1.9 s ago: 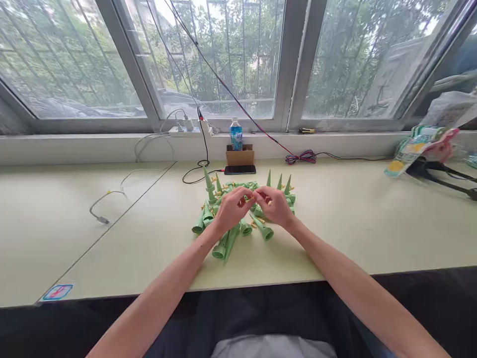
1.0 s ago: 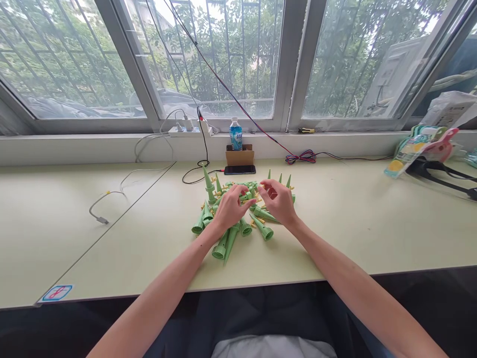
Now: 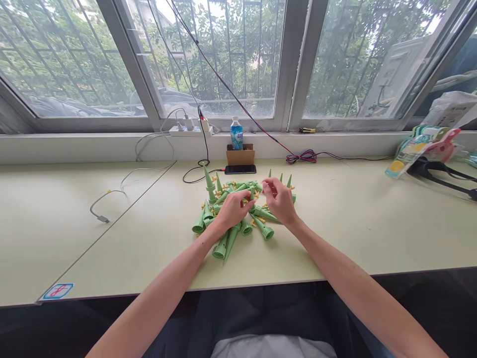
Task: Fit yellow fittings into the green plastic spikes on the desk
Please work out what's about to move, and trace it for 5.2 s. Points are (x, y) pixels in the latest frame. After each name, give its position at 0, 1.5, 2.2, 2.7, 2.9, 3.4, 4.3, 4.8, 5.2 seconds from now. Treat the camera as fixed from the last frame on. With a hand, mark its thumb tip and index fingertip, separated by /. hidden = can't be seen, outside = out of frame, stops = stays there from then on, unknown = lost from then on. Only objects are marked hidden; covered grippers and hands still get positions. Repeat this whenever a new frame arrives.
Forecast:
green plastic spike: (247, 201) (244, 189) stops
small yellow fitting: (262, 192) (260, 193) (257, 191) (252, 194) stops
left hand: (255, 201)/(251, 205) (253, 194)/(251, 194) stops
right hand: (264, 184)/(261, 186) (264, 185)/(260, 190) (259, 189)/(259, 197) (256, 194)/(255, 195) (256, 194)/(255, 195) (256, 195)/(255, 198) (256, 192)/(262, 204) (255, 191)/(261, 204) (254, 195)/(257, 200)

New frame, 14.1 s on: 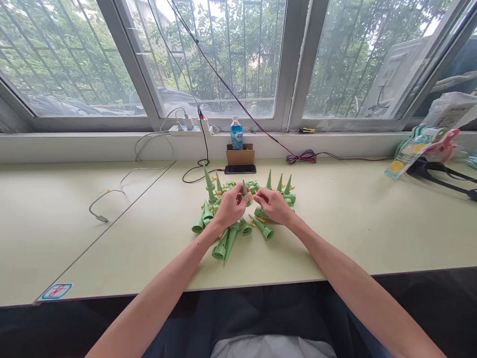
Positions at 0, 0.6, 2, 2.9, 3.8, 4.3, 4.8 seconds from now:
green plastic spike: (244, 190) (244, 190) (244, 189) (245, 189) (246, 193) (250, 197) (252, 197)

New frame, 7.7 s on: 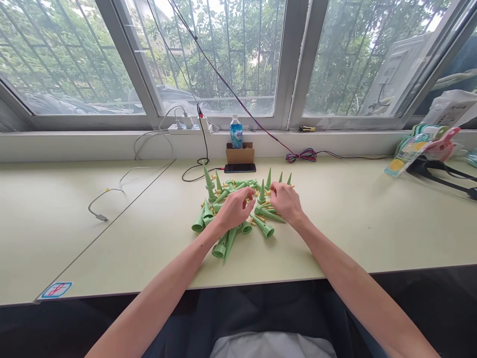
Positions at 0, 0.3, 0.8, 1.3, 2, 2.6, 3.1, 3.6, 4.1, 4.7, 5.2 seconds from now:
left hand: (256, 200)/(256, 198) (256, 201)/(256, 199) (255, 200)/(256, 198) (255, 201)/(255, 201) (255, 201)/(255, 203) (255, 201)/(255, 204) (256, 201)/(255, 205) (256, 203)/(255, 206) (256, 204)/(255, 208) (256, 206)/(256, 211) (257, 208)/(257, 212)
right hand: (275, 193)/(271, 194) (275, 196)/(271, 196) (271, 201)/(268, 203) (268, 205)/(268, 206) (265, 207)/(267, 208) (266, 207)/(268, 210) (267, 208)/(267, 211) (267, 208)/(267, 211) (265, 207)/(268, 210) stops

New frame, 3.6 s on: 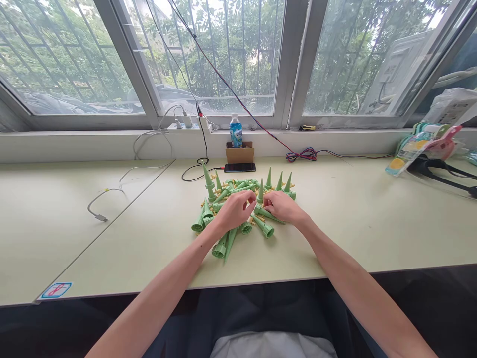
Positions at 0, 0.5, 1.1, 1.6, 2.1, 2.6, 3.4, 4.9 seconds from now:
right hand: (267, 207)/(268, 210) (265, 206)/(268, 210) (263, 205)/(266, 208) (262, 204)/(266, 209) (261, 205)/(266, 209) (261, 206)/(265, 210) (263, 206)/(266, 211) (264, 186)/(264, 191)

